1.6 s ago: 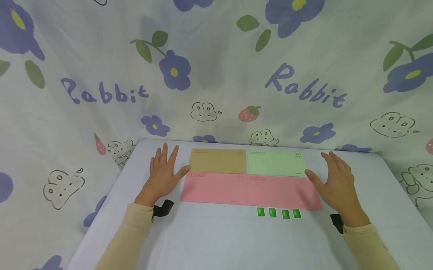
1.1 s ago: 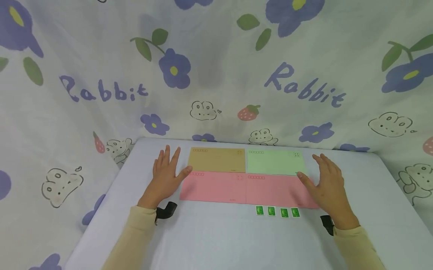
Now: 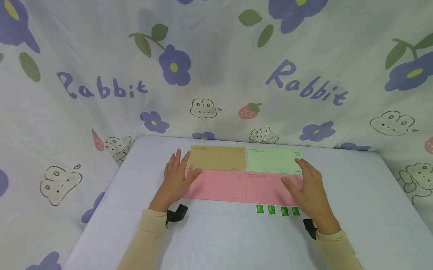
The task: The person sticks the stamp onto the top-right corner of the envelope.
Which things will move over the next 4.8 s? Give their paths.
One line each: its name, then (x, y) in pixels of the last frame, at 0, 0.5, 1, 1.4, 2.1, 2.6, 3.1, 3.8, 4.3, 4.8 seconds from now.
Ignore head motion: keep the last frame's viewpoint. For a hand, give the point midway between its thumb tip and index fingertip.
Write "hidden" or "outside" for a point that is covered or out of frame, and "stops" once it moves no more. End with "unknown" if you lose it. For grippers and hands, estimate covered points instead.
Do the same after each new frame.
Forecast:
left hand: (187, 161) (190, 165) (196, 166) (201, 169) (208, 177) (209, 181) (209, 182) (209, 184) (209, 186) unknown
right hand: (284, 170) (274, 172) (265, 175) (257, 179) (252, 186) (251, 193) (251, 200) (253, 206) (253, 209) (254, 211)

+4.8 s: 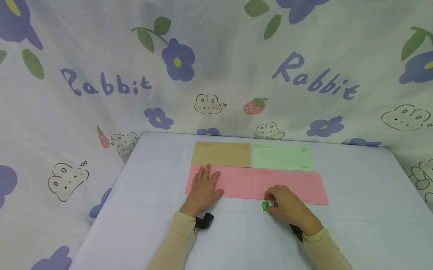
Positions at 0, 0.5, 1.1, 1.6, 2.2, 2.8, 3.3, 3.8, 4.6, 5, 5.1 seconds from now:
green postage stamp: (265, 205) (266, 205) (266, 207) (266, 206) (265, 204) (264, 201) (264, 198) (263, 197) (262, 196) stops
right hand: (260, 208) (260, 208) (261, 206) (261, 206) (260, 203) (260, 200) (260, 197) (259, 196) (258, 195) stops

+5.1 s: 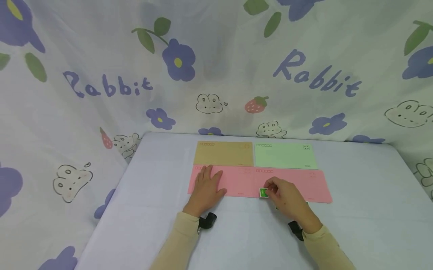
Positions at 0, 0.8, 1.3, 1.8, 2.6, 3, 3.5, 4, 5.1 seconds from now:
green postage stamp: (264, 193) (262, 188) (260, 186) (257, 182) (255, 178) (254, 177) (252, 174) stops
right hand: (260, 192) (258, 187) (255, 184) (252, 180) (250, 177) (249, 175) (247, 172) (246, 171) (245, 168)

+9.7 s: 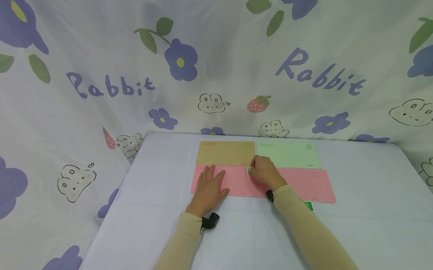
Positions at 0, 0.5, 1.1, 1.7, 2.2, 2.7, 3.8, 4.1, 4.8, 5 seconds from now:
right hand: (245, 169) (245, 169) (246, 169) (246, 167) (252, 166) (262, 167) (284, 173) (288, 174) (293, 183) (292, 184)

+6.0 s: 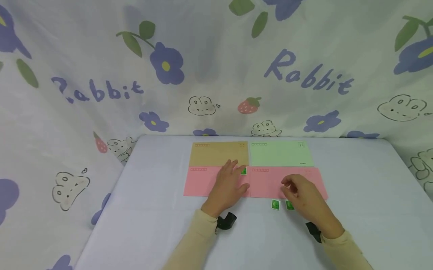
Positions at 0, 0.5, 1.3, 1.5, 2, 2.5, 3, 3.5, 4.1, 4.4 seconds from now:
right hand: (277, 188) (275, 192) (269, 200) (269, 201) (268, 203) stops

